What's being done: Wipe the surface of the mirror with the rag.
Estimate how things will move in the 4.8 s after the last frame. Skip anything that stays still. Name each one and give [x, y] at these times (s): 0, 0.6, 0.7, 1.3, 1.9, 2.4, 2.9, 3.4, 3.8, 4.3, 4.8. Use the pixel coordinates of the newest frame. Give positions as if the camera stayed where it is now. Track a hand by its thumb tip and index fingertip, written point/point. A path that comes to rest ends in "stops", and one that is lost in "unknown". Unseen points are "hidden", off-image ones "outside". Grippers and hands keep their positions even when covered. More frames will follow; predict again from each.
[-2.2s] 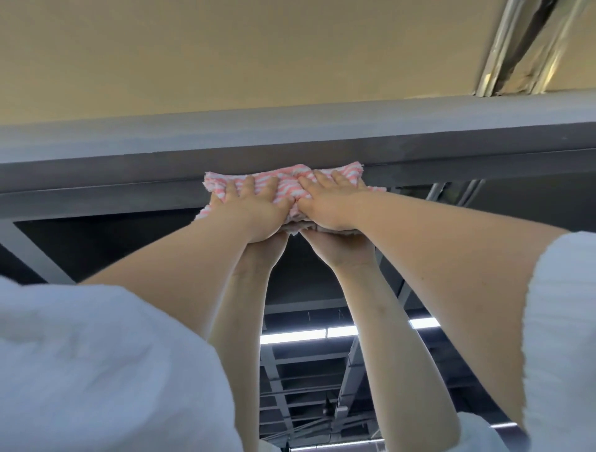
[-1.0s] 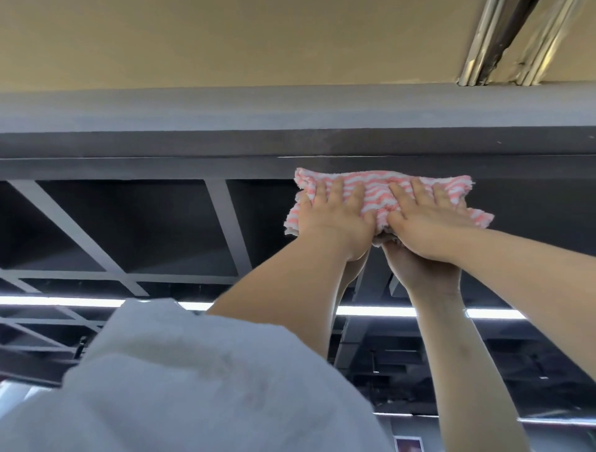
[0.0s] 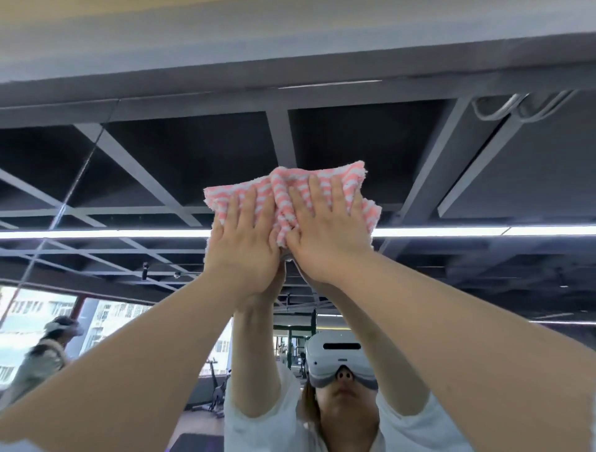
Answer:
pink and white striped rag: [284, 209] [256, 281] [274, 283] [513, 257] outside outside [469, 336] [286, 430] outside outside outside
left hand: [280, 226]/[264, 184] [256, 315]/[230, 285] [276, 319]/[247, 289] [511, 274]/[476, 228] outside outside [456, 349]/[442, 293] [268, 448]/[255, 378] outside/[282, 415] outside/[583, 411] outside
right hand: [285, 222]/[293, 175] [269, 303]/[262, 249] [293, 305]/[282, 252] [549, 271]/[523, 212] outside outside [479, 364]/[481, 297] outside/[296, 394] outside/[341, 420] outside outside

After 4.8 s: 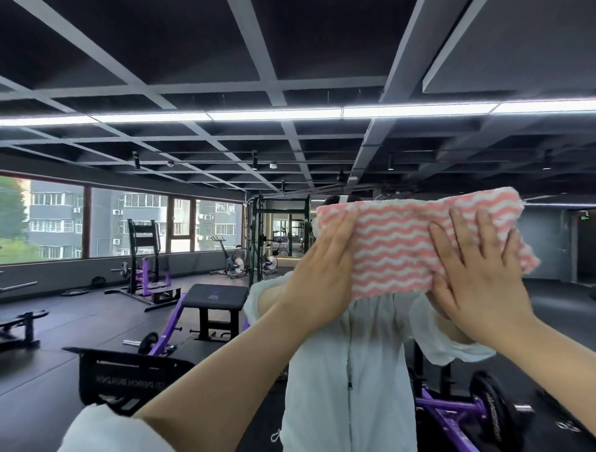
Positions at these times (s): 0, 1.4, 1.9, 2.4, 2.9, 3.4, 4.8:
pink and white striped rag: [417, 246] [170, 317] [318, 325] [395, 378] [464, 274] [499, 306] [524, 71]
left hand: [344, 264]/[353, 226] [164, 354]/[152, 313] [311, 360]/[312, 317] [377, 414]/[392, 372] [444, 311]/[451, 261] [480, 353]/[493, 315] [530, 93]/[521, 37]
right hand: [429, 260]/[434, 221] [176, 351]/[169, 307] [332, 357]/[324, 310] [410, 413]/[402, 366] [474, 292]/[490, 242] [523, 326]/[517, 283] [538, 85]/[523, 70]

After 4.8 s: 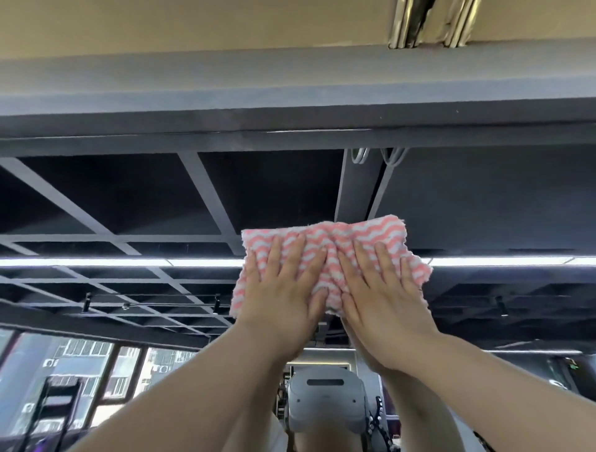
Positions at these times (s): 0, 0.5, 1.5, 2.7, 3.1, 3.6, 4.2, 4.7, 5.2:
pink and white striped rag: [331, 264] [318, 210] [267, 145] [399, 151] [327, 160] [283, 166] [325, 163] [434, 154] [487, 168]
left hand: [324, 288]/[321, 236] [310, 221]/[311, 187] [259, 150]/[251, 129] [392, 173]/[376, 139] [321, 177]/[308, 152] [277, 174]/[275, 148] [326, 170]/[320, 147] [438, 161]/[426, 138] [477, 172]/[470, 144]
right hand: [341, 277]/[347, 258] [320, 226]/[328, 189] [276, 159]/[278, 134] [443, 156]/[437, 135] [355, 138]/[341, 99] [291, 159]/[296, 152] [337, 168]/[340, 137] [448, 161]/[452, 130] [490, 171]/[497, 146]

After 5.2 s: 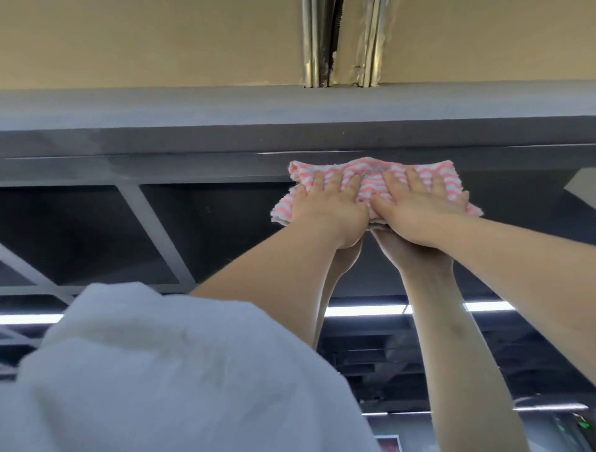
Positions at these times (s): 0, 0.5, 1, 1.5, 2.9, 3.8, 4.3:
pink and white striped rag: [372, 191] [222, 210] [28, 267] [232, 268] [18, 412] outside outside
left hand: [357, 194]/[353, 165] [203, 219]/[211, 185] [11, 287]/[38, 278] [217, 286]/[222, 239] outside/[41, 357] outside unknown
right hand: [374, 194]/[385, 168] [222, 213]/[233, 182] [9, 283]/[46, 220] [240, 268]/[264, 227] outside/[93, 340] outside unknown

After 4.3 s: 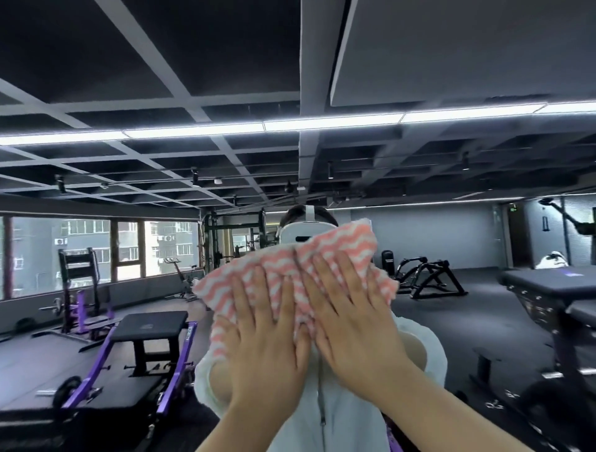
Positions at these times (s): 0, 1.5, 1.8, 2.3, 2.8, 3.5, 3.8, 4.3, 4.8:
pink and white striped rag: [298, 284] outside outside outside outside outside outside [448, 6] [497, 47]
left hand: [298, 313]/[283, 270] outside outside outside outside outside outside [458, 19]/outside [509, 63]/[480, 19]
right hand: [312, 315]/[310, 258] outside outside outside outside outside outside [456, 18]/outside [511, 52]/[504, 8]

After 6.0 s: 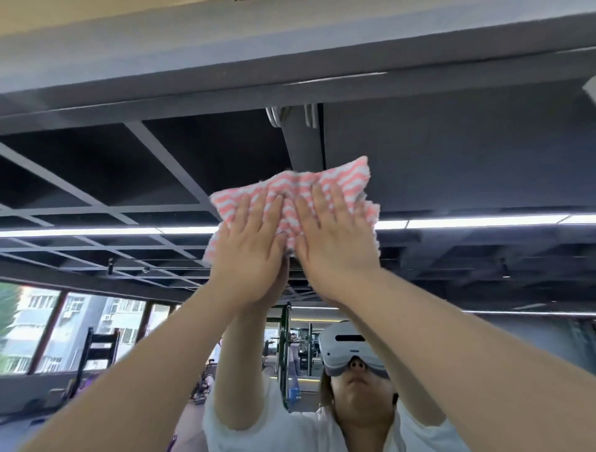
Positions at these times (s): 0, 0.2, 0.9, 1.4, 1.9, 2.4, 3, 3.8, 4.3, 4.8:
pink and white striped rag: [292, 212] [293, 238] [430, 283] [196, 289] [212, 329] [436, 376] [196, 414] outside [566, 301] [542, 186]
left hand: [282, 231]/[273, 188] [289, 259]/[274, 215] [413, 306]/[412, 268] [181, 317]/[176, 272] [208, 355]/[184, 305] [419, 402]/[409, 338] outside/[165, 396] outside/[543, 446] [572, 339]/[531, 283] [528, 200]/[527, 153]
right hand: [294, 224]/[301, 182] [306, 260]/[300, 209] [430, 307]/[449, 264] [187, 307]/[196, 258] [225, 348]/[224, 301] [435, 412]/[449, 349] outside/[203, 392] outside outside/[568, 291] [582, 209]/[538, 156]

